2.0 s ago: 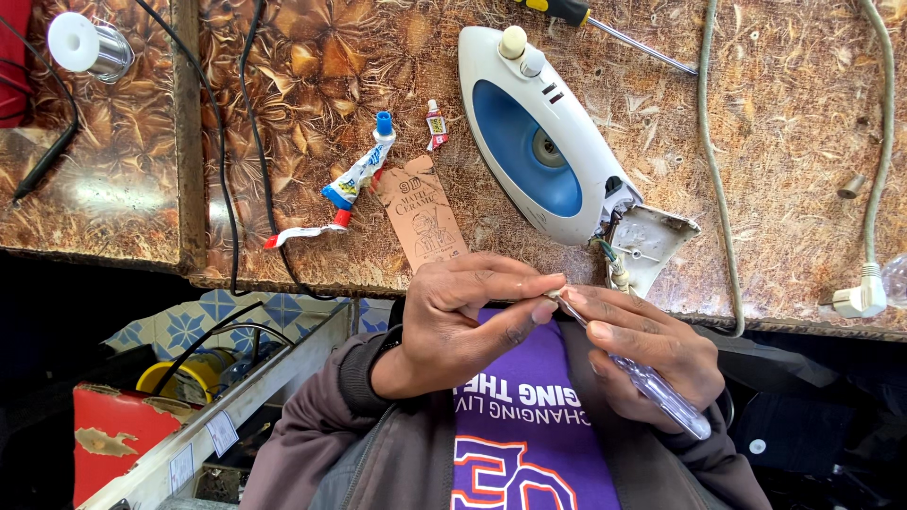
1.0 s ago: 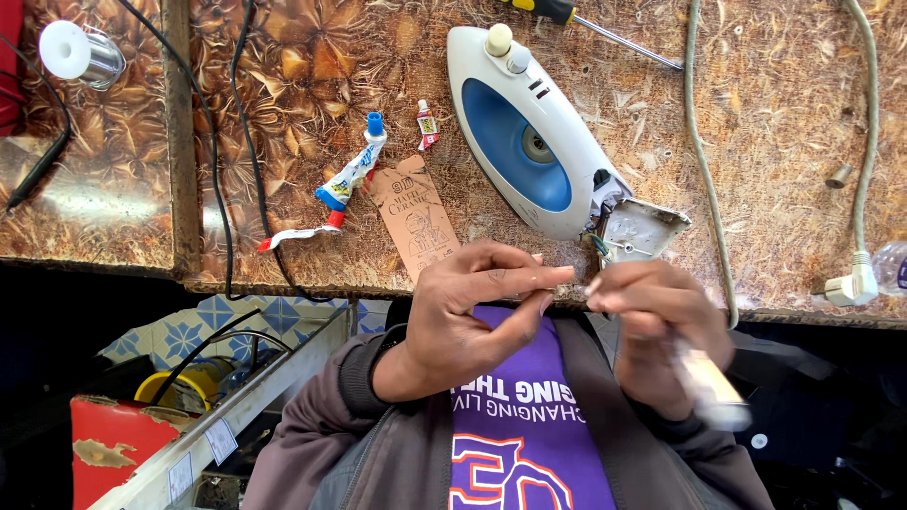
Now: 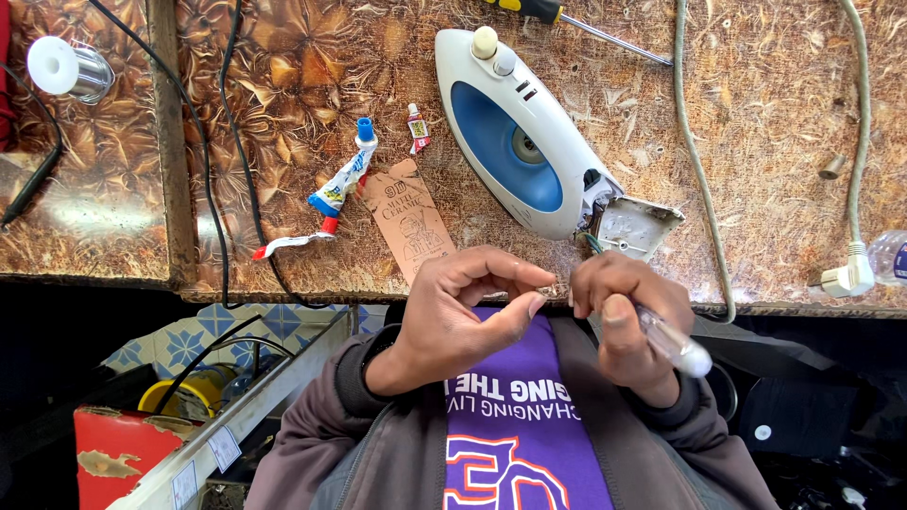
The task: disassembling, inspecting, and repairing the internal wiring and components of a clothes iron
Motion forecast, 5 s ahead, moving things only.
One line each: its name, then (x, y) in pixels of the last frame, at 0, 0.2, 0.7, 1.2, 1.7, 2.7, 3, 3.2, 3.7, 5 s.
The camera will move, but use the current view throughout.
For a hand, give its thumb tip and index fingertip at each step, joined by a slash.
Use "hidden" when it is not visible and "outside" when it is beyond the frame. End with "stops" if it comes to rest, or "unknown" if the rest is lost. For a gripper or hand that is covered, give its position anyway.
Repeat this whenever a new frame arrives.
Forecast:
clear-handled tester screwdriver: (660, 334) (635, 342) (614, 344) (636, 325) (640, 348) (619, 351) (660, 336) (632, 360) (645, 345) (612, 380)
small fitting with screw: (546, 292) (553, 290) (554, 288) (557, 303) (548, 301) (555, 310) (546, 307) (548, 305) (550, 291) (548, 302)
left hand: (541, 298)/(546, 274) (542, 299)/(548, 271) (548, 293)/(550, 272) (550, 308)/(556, 288) (539, 306)/(544, 286) (544, 311)/(553, 292) (541, 310)/(549, 291) (539, 307)/(550, 288) (544, 301)/(545, 273) (540, 302)/(544, 286)
right hand: (607, 292)/(588, 311) (558, 296)/(566, 278) (556, 276)/(560, 274) (568, 292)/(572, 294) (566, 312)/(562, 291) (561, 293)/(562, 295) (597, 310)/(577, 328) (566, 315)/(570, 333) (558, 292)/(562, 275) (557, 300)/(556, 289)

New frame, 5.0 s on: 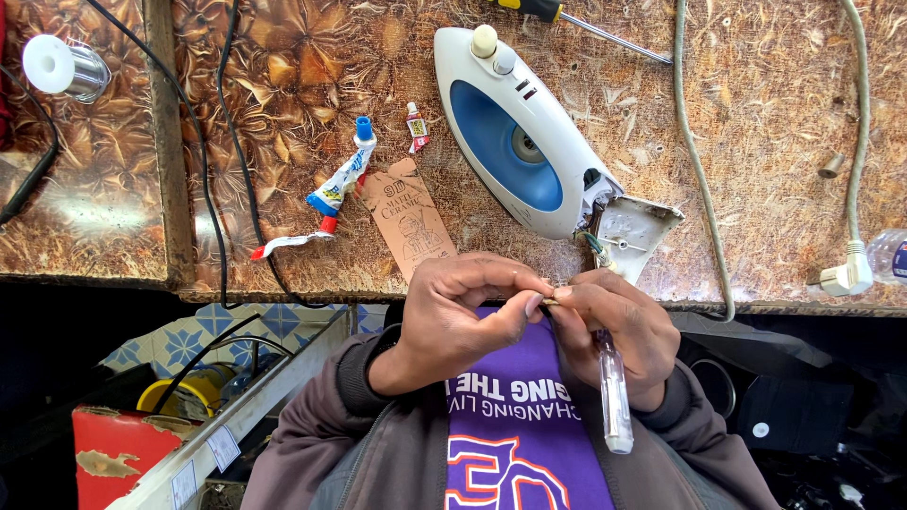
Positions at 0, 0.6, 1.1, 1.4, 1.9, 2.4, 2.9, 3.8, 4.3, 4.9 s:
clear-handled tester screwdriver: (612, 380) (645, 343) (637, 344) (628, 342) (641, 329) (651, 317) (660, 330) (710, 314) (621, 339) (707, 197)
small fitting with screw: (548, 302) (557, 286) (549, 284) (540, 285) (544, 284) (552, 298) (562, 293) (660, 277) (579, 289) hidden
left hand: (540, 301)/(544, 286) (544, 290)/(545, 268) (538, 282)/(537, 273) (518, 272)/(528, 279) (520, 271)/(528, 280) (526, 289)/(528, 288) (550, 295)/(549, 286) (514, 238)/(498, 241) (584, 305)/(590, 270) (537, 262)/(543, 257)
right hand: (557, 299)/(556, 289) (564, 290)/(571, 278) (552, 293)/(565, 284) (545, 296)/(555, 287) (553, 295)/(562, 282) (563, 303)/(557, 294) (569, 303)/(571, 289) (677, 278)/(666, 277) (588, 290)/(582, 279) (699, 212)/(718, 196)

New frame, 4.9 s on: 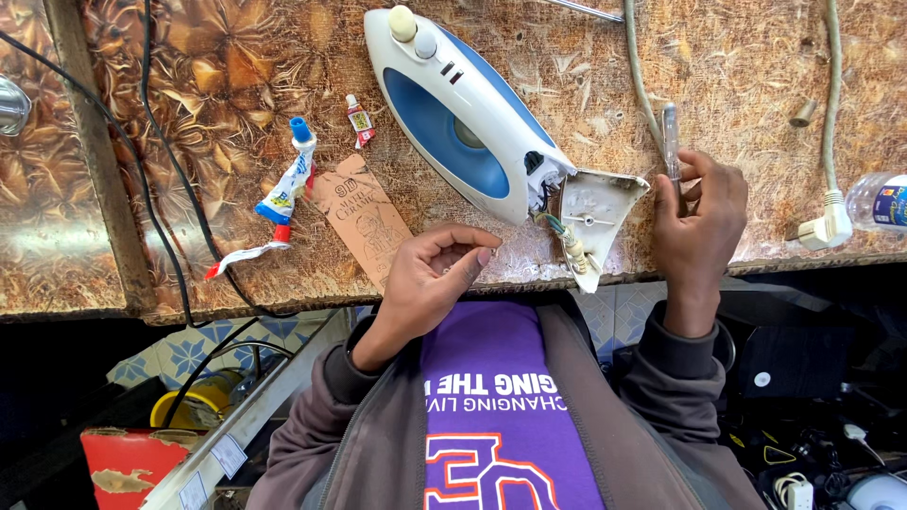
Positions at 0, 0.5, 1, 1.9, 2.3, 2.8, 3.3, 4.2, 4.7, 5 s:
small fitting with screw: hidden hidden (517, 273) (502, 258) (527, 221) (525, 216) (526, 218) (524, 218) (524, 219) (515, 235)
left hand: (489, 250)/(496, 244) (510, 271)/(497, 253) (514, 272)/(513, 254) (495, 243)/(499, 227) (511, 217)/(502, 155) (513, 215)/(509, 169) stops
right hand: (661, 176)/(679, 158) (549, 296)/(554, 275) (523, 272)/(516, 258) (494, 271)/(511, 254) (520, 232)/(533, 227) (519, 228)/(530, 221) (522, 230)/(530, 221) (521, 228)/(531, 221) (521, 227)/(528, 222) (513, 246)/(523, 240)

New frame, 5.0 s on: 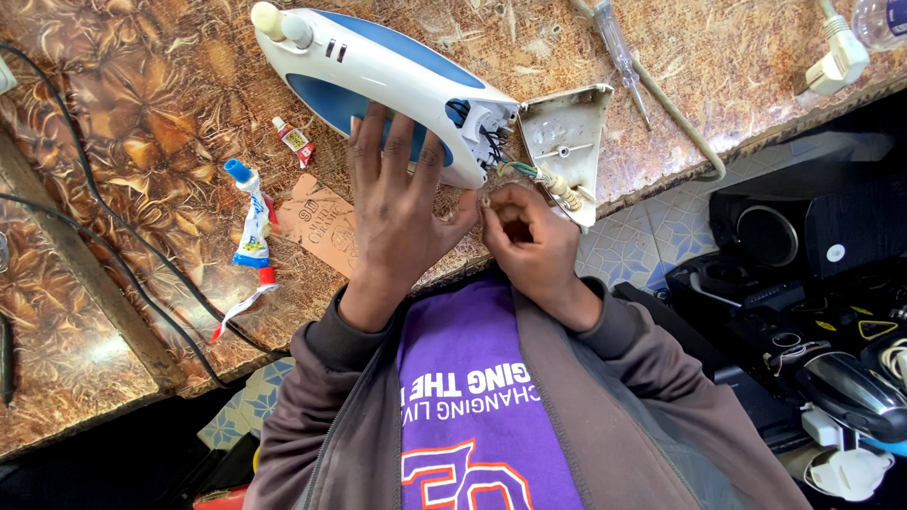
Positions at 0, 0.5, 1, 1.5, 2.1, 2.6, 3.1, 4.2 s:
clear-handled tester screwdriver: (624, 64) (624, 64) (624, 64) (624, 64) (624, 64) (624, 64) (621, 54) (533, 241)
left hand: (470, 180)/(438, 134) (467, 181)/(437, 137) (469, 179)/(440, 133) (471, 181)/(439, 134) (471, 184)/(439, 137) (477, 189)/(436, 132) (477, 189)/(436, 131) (449, 196)/(430, 141)
right hand: (487, 212)/(494, 202) (494, 218)/(498, 176) (537, 230)/(492, 179) (545, 251)/(488, 180) (497, 219)/(488, 189) (502, 244)/(492, 230) (611, 65)/(637, 51) (497, 231)/(495, 222)

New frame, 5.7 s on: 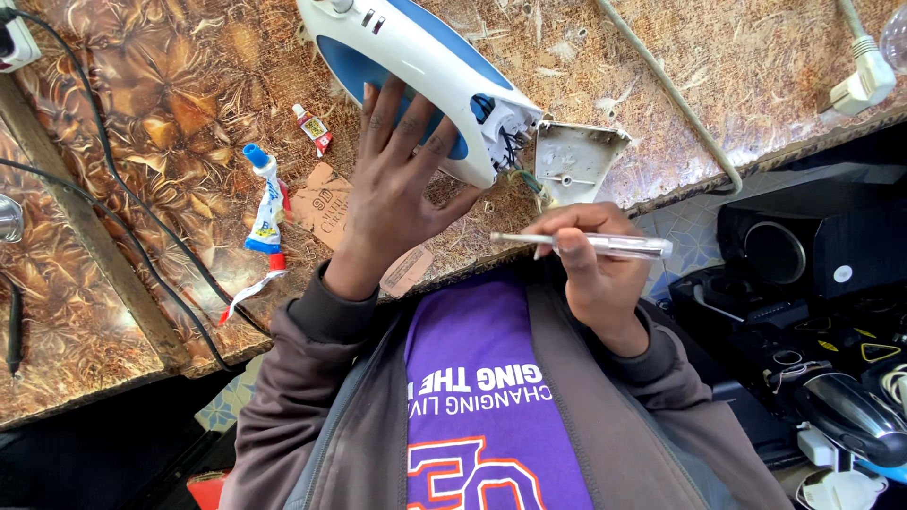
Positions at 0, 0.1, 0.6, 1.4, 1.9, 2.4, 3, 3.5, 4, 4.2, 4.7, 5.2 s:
clear-handled tester screwdriver: (588, 244) (588, 242) (581, 248) (590, 234) (566, 224) (563, 226) (557, 236) (581, 214) (513, 226) (502, 233) (499, 220) (501, 224)
white plastic iron rear cover: (577, 163) (577, 163) (577, 163) (577, 163) (577, 163) (577, 163) (577, 163) (577, 163) (578, 158) (584, 163) (587, 159) (597, 159)
left hand: (492, 185)/(460, 110) (486, 188)/(458, 110) (480, 255)/(488, 241) (492, 204)/(448, 126) (488, 179)/(460, 115) (491, 177)/(461, 110) (494, 180)/(460, 113) (492, 176)/(461, 111) (498, 182)/(455, 121) (493, 190)/(455, 128) (492, 180)/(457, 126) (490, 178)/(459, 118)
right hand: (565, 235)/(550, 229) (567, 232)/(550, 229) (553, 237)/(547, 235) (559, 260)/(551, 215) (540, 213)/(537, 195) (538, 224)/(527, 205) (532, 238)/(516, 214) (561, 222)/(542, 204) (498, 193)/(505, 186) (493, 194)/(500, 179) (495, 185)/(500, 188) (504, 190)/(498, 192)

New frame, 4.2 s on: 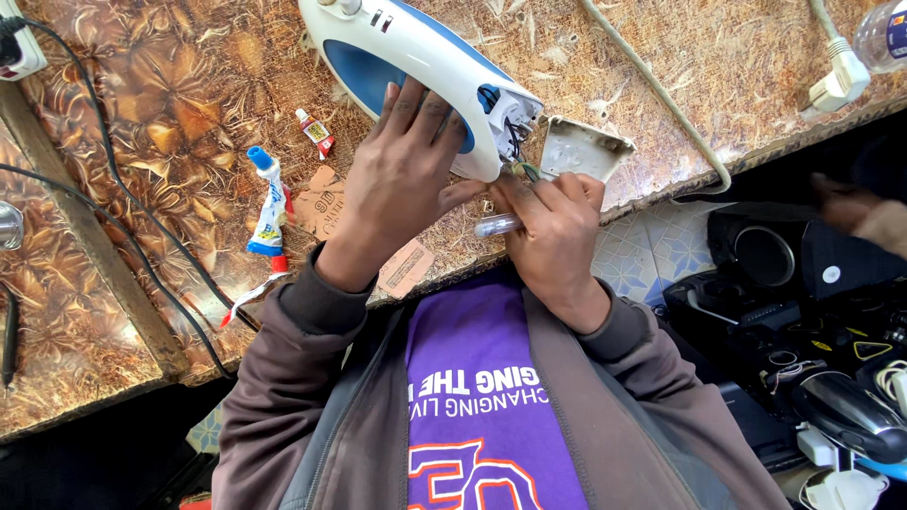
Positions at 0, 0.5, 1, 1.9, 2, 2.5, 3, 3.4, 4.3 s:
clear-handled tester screwdriver: (505, 224) (502, 212) (504, 215) (561, 235) (555, 230) stops
left hand: (494, 184)/(457, 124) (493, 173)/(459, 121) (491, 171)/(460, 114) (483, 168)/(461, 107) stops
right hand: (494, 188)/(500, 173) (496, 179)/(501, 182) (504, 184)/(498, 185) (531, 231)/(538, 211) (535, 220)/(536, 207) (533, 226)/(533, 213) (536, 215)/(535, 206) (534, 219)/(531, 213) (531, 210)/(527, 204)

